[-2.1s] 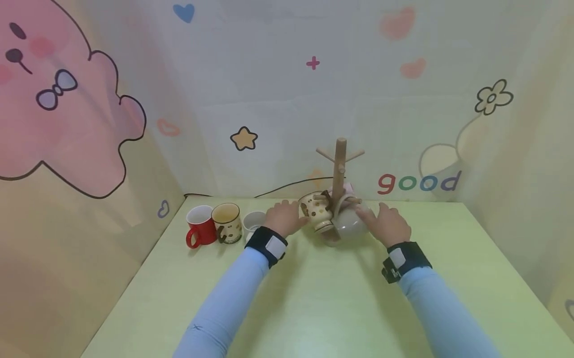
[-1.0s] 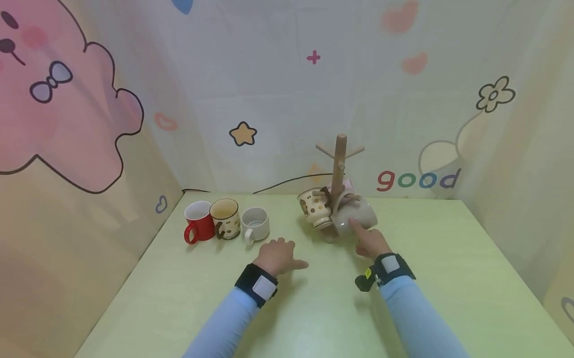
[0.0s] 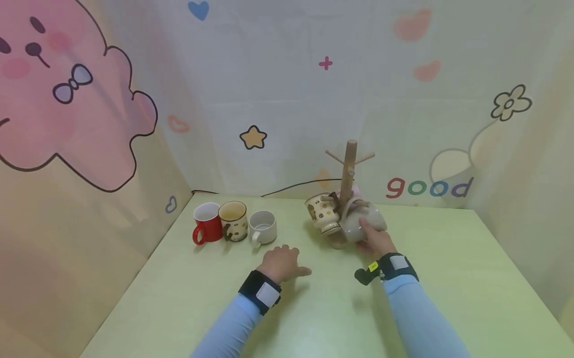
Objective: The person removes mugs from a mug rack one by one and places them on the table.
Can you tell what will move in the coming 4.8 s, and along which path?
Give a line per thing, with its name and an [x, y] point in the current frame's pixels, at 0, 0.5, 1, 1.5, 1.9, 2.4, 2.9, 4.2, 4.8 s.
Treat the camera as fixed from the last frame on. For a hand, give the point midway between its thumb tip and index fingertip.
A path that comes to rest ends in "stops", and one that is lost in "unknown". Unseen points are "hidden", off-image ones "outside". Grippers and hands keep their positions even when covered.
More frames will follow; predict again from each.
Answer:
large gray mug: [363, 222] [368, 223] [374, 223] [377, 226] [376, 229] [371, 228] [341, 236] [330, 249] [296, 253]
left hand: [306, 259] [307, 261] [309, 263] [311, 263] [319, 256] [333, 239] [336, 251] [315, 257] [285, 259]
right hand: [365, 220] [370, 218] [375, 218] [380, 221] [381, 225] [373, 226] [350, 239] [352, 257] [363, 272]

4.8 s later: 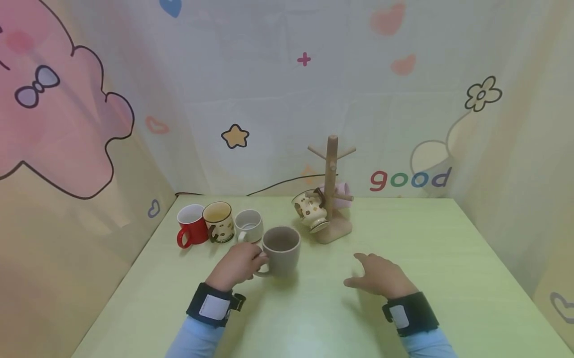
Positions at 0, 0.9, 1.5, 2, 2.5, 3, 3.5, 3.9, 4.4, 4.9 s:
large gray mug: [281, 251] [200, 256] [172, 255] stops
left hand: [272, 257] [199, 265] [175, 265] [175, 270] [175, 270] [172, 254] [226, 234] [265, 232] [285, 235] [302, 203]

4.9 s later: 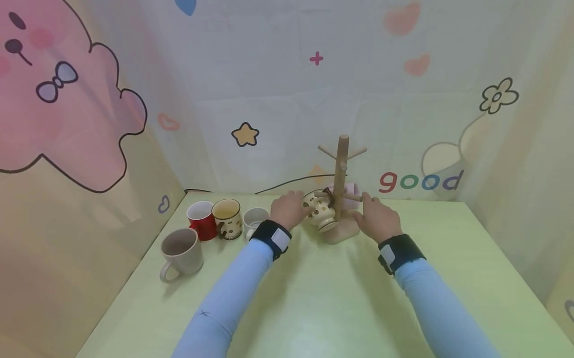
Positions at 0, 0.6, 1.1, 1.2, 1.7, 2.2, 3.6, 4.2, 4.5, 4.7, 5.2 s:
left hand: [311, 202] [317, 195] [320, 199] [322, 200] [324, 203] [332, 204] [314, 194] [320, 188] [323, 189] [321, 189] [318, 190]
right hand: [359, 205] [358, 201] [360, 199] [360, 198] [359, 195] [360, 194] [332, 209] [335, 210] [338, 211] [341, 213] [350, 208]

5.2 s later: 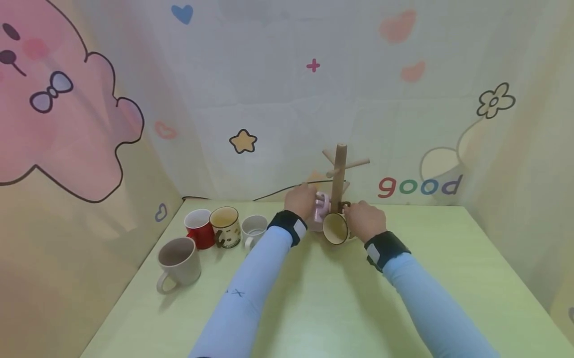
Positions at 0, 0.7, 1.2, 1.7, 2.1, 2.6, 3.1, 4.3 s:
cream mug with brown spots: [336, 228] [336, 228] [336, 228] [336, 228] [336, 228] [336, 228] [336, 228] [352, 229]
left hand: [316, 196] [315, 201] [316, 204] [317, 206] [317, 207] [315, 207] [307, 210] [305, 248]
right hand: [349, 215] [352, 212] [353, 209] [354, 208] [354, 207] [354, 205] [371, 206] [356, 223]

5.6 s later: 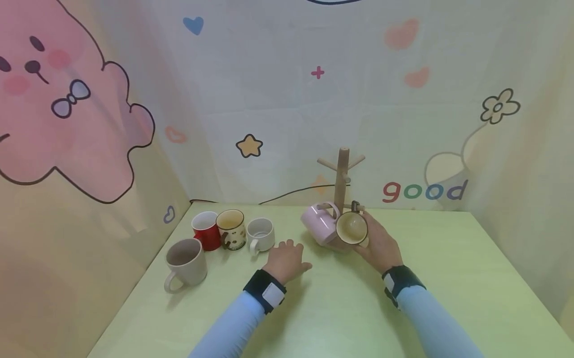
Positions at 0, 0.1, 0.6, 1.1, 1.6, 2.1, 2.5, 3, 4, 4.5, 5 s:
cream mug with brown spots: [352, 228] [354, 227] [366, 225] [381, 241] [380, 254] [361, 269] [347, 290] [346, 301] [338, 286] [317, 269] [281, 260]
left hand: [308, 254] [308, 254] [308, 256] [308, 262] [310, 264] [316, 260] [328, 257] [331, 283] [322, 277] [306, 268] [276, 262]
right hand: [355, 226] [356, 226] [367, 226] [379, 232] [380, 242] [361, 254] [348, 271] [346, 279] [352, 271] [369, 276] [368, 276]

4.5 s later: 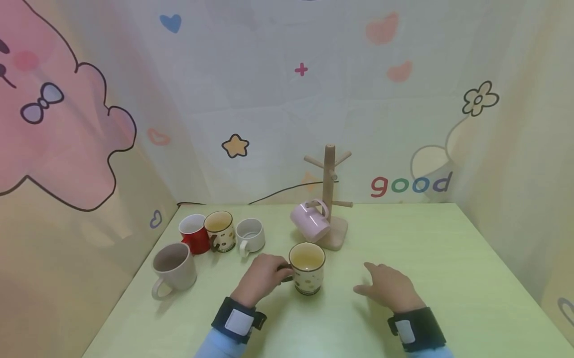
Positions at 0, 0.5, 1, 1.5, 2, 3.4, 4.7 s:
cream mug with brown spots: [307, 267] [270, 260] [238, 261] [213, 259] [209, 262] stops
left hand: [296, 267] [266, 262] [236, 265] [216, 263] [211, 268] [277, 248] [312, 209]
right hand: [359, 271] [358, 271] [356, 271] [354, 271] [353, 271] [352, 268] [348, 207]

